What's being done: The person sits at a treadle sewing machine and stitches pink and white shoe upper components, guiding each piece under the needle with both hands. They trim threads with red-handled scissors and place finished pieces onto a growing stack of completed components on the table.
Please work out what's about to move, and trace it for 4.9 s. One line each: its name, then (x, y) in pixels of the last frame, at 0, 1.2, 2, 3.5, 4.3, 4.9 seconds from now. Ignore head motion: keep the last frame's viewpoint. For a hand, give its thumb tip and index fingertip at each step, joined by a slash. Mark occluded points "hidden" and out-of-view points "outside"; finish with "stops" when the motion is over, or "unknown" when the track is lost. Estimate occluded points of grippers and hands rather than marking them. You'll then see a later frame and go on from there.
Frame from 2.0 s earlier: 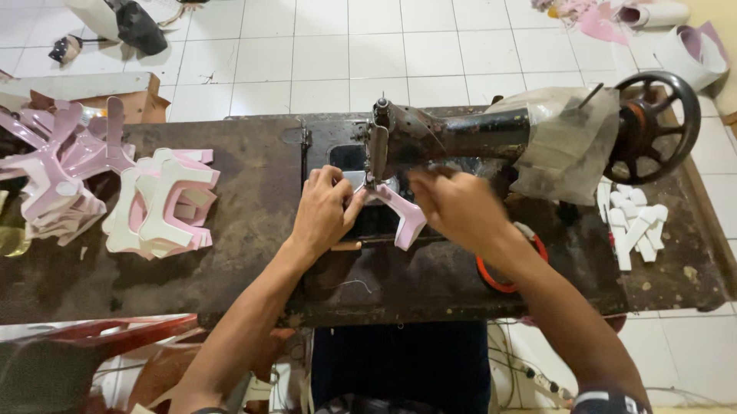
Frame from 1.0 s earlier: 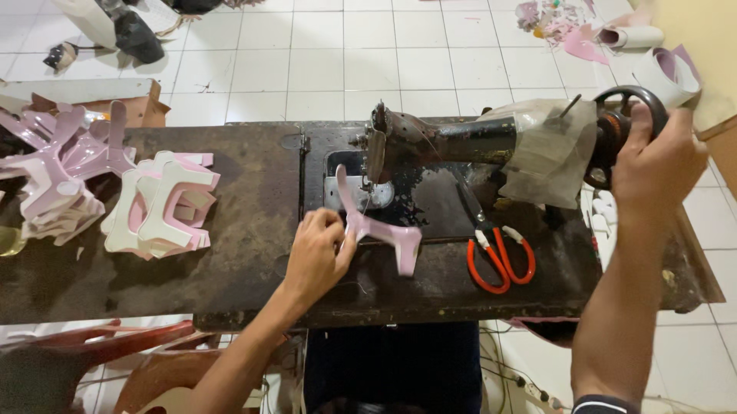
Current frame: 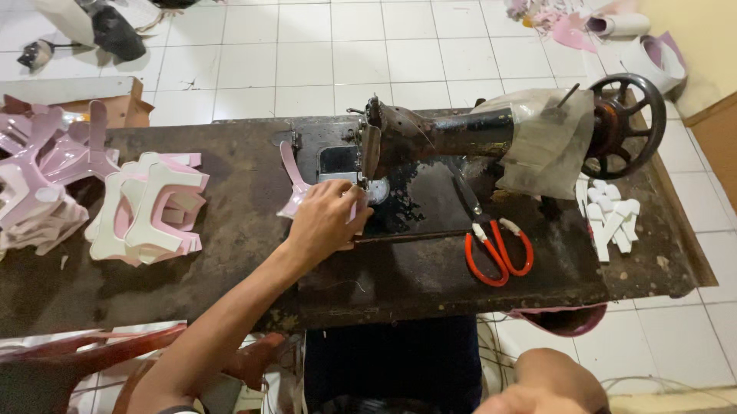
pink three-armed shoe upper piece: (304, 192) (317, 192) (320, 172) (334, 150) (343, 204) (346, 225)
left hand: (370, 214)/(359, 196) (363, 226)/(355, 213) (352, 231)/(365, 192) (346, 208)/(347, 198) (370, 220)/(361, 205) (355, 212)/(346, 191)
right hand: outside (371, 199)/(384, 202) (641, 103)/(644, 94) (402, 175)/(400, 169) (395, 172)/(393, 166) (393, 168)/(386, 166)

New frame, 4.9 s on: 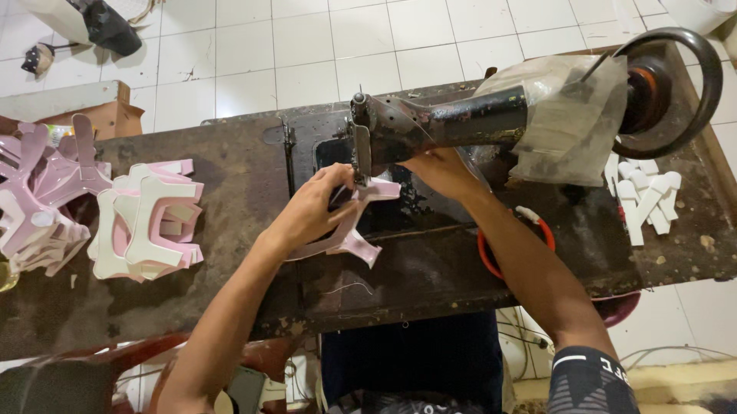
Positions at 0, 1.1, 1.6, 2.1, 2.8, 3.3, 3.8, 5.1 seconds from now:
pink three-armed shoe upper piece: (350, 221) (373, 181) (342, 152) (331, 193) (299, 182) (309, 154) (308, 144) (315, 136)
left hand: (359, 207)/(348, 185) (353, 192)/(352, 171) (353, 210)/(346, 184) (367, 215)/(357, 204) (366, 207)/(348, 182) (357, 191)/(351, 154) (356, 186)/(347, 149) (376, 261)/(387, 247)
right hand: (399, 153)/(391, 150) (401, 153)/(396, 151) (401, 160)/(400, 162) (396, 154)/(391, 148) (395, 153)/(390, 150) (605, 122)/(607, 104) (678, 46)/(688, 47) (406, 223)/(403, 225)

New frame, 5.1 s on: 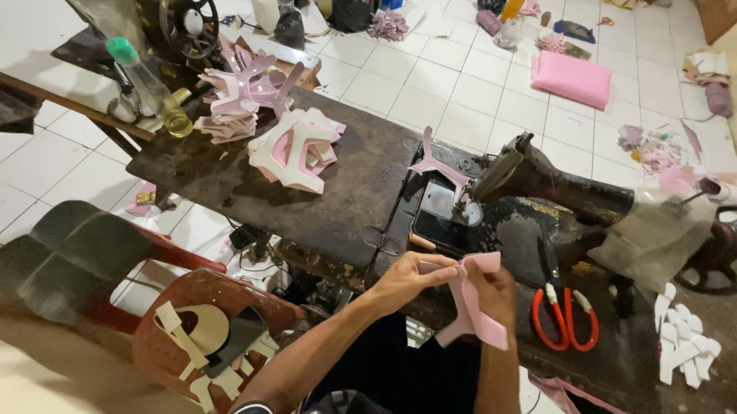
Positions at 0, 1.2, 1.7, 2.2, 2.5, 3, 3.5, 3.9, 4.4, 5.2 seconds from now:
pink three-armed shoe upper piece: (435, 164) (435, 164) (435, 164) (435, 164) (435, 164) (435, 164) (435, 164) (435, 164) (456, 155) (433, 138)
pink U-shaped shoe upper piece: (468, 301) (423, 293) (479, 264) (465, 267) (467, 270) (474, 256) (473, 254) (475, 250) (477, 237) (477, 237)
red-handled scissors: (557, 290) (557, 290) (557, 290) (557, 290) (557, 290) (557, 290) (557, 290) (557, 290) (561, 286) (522, 262)
left hand: (452, 272)/(460, 270) (455, 249)/(449, 259) (467, 256)/(471, 241) (443, 255)/(450, 245) (439, 259)/(450, 251) (443, 246)/(452, 238) (444, 243)/(448, 235) (444, 239)/(451, 229) (448, 186)/(458, 182) (468, 168)/(473, 157)
right hand: (472, 267)/(467, 269) (461, 274)/(451, 262) (474, 271)/(479, 261) (454, 244)/(467, 232) (464, 250)/(467, 233) (510, 193)/(521, 167) (489, 221)/(489, 225) (533, 263)/(553, 238) (536, 304)/(560, 278) (505, 269)/(529, 268)

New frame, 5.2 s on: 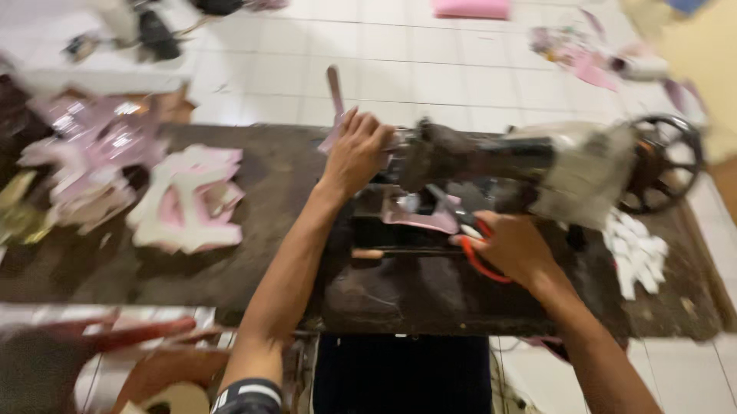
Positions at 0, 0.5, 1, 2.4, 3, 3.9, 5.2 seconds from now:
pink three-armed shoe upper piece: (337, 129) (158, 149) (68, 129) hidden hidden hidden hidden
pink U-shaped shoe upper piece: (417, 219) (417, 219) (417, 219) (417, 219) (417, 219) (417, 219) (426, 196)
red-handled scissors: (469, 229) (486, 238) (488, 247) hidden hidden (497, 261) (497, 261)
stack of glossy pink shoe pieces: (90, 159) (90, 159) (90, 159) (73, 122) (91, 138) (92, 156) (92, 156)
left hand: (386, 146)/(387, 133) (199, 200)/(208, 187) (118, 161)/(133, 150) (122, 187)/(64, 170) (129, 202)/(76, 174) (319, 225)/(318, 209) (404, 212)/(407, 197)
right hand: (455, 240)/(478, 228) (482, 250)/(500, 222) (476, 256)/(486, 235) (102, 133)/(105, 128) (122, 160)/(131, 127) (429, 249)/(435, 229) (418, 206)/(419, 201)

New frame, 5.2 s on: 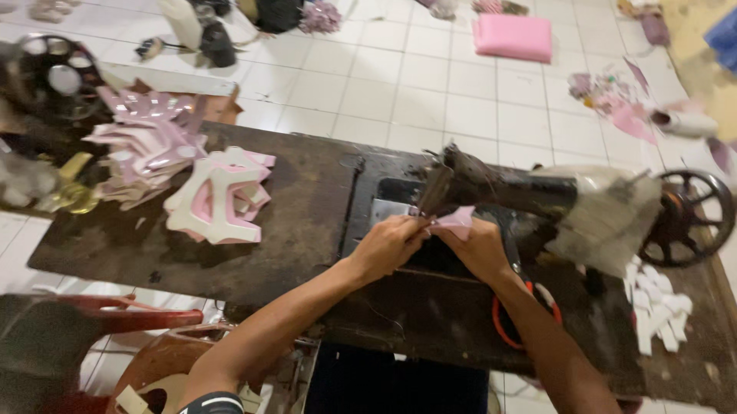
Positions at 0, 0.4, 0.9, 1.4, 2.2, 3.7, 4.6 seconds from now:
pink U-shaped shoe upper piece: (447, 222) (450, 229) (447, 237) (435, 252) (434, 248) (425, 257) (426, 241)
left hand: (423, 235)/(428, 221) (438, 246)/(440, 223) (432, 251)/(437, 242) (425, 271)/(435, 248) (424, 269)/(432, 248) (411, 270)/(416, 256) (402, 254)/(416, 242)
right hand: (438, 231)/(439, 226) (439, 238)/(443, 234) (442, 240)/(443, 230) (448, 217)/(453, 222) (453, 222)/(447, 217) (434, 278)/(438, 268) (439, 264)/(436, 251)

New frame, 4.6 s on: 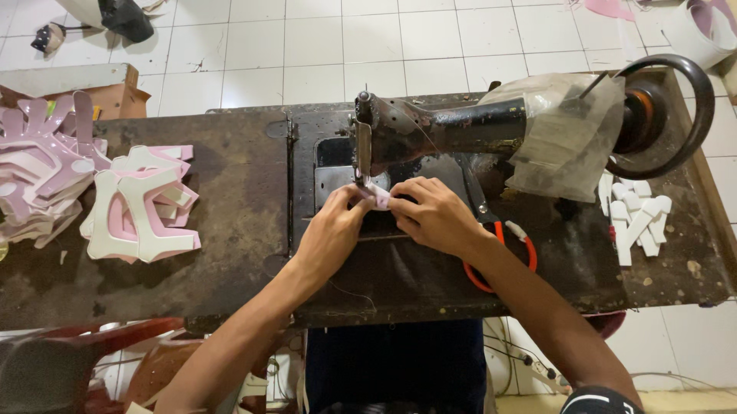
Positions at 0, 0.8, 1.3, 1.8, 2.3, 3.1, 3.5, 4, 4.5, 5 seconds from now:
pink U-shaped shoe upper piece: (378, 198) (374, 190) (381, 183) (365, 184) (342, 160) (342, 199) (330, 177) (315, 165) (319, 168) (322, 175)
left hand: (357, 217)/(369, 200) (356, 208)/(358, 194) (359, 197)/(350, 180) (358, 193)/(356, 167) (351, 200)/(344, 178) (368, 205)/(349, 182) (359, 192)/(344, 170) (352, 184)/(340, 172) (341, 182)/(337, 165) (367, 204)/(370, 199)
right hand: (398, 218)/(391, 205) (391, 231)/(372, 210) (385, 218)/(372, 203) (395, 164)/(388, 165) (397, 164)/(395, 172) (396, 161)/(387, 158) (419, 182)/(416, 167) (663, 68)/(675, 55) (685, 115)/(709, 104) (540, 279)/(548, 273)

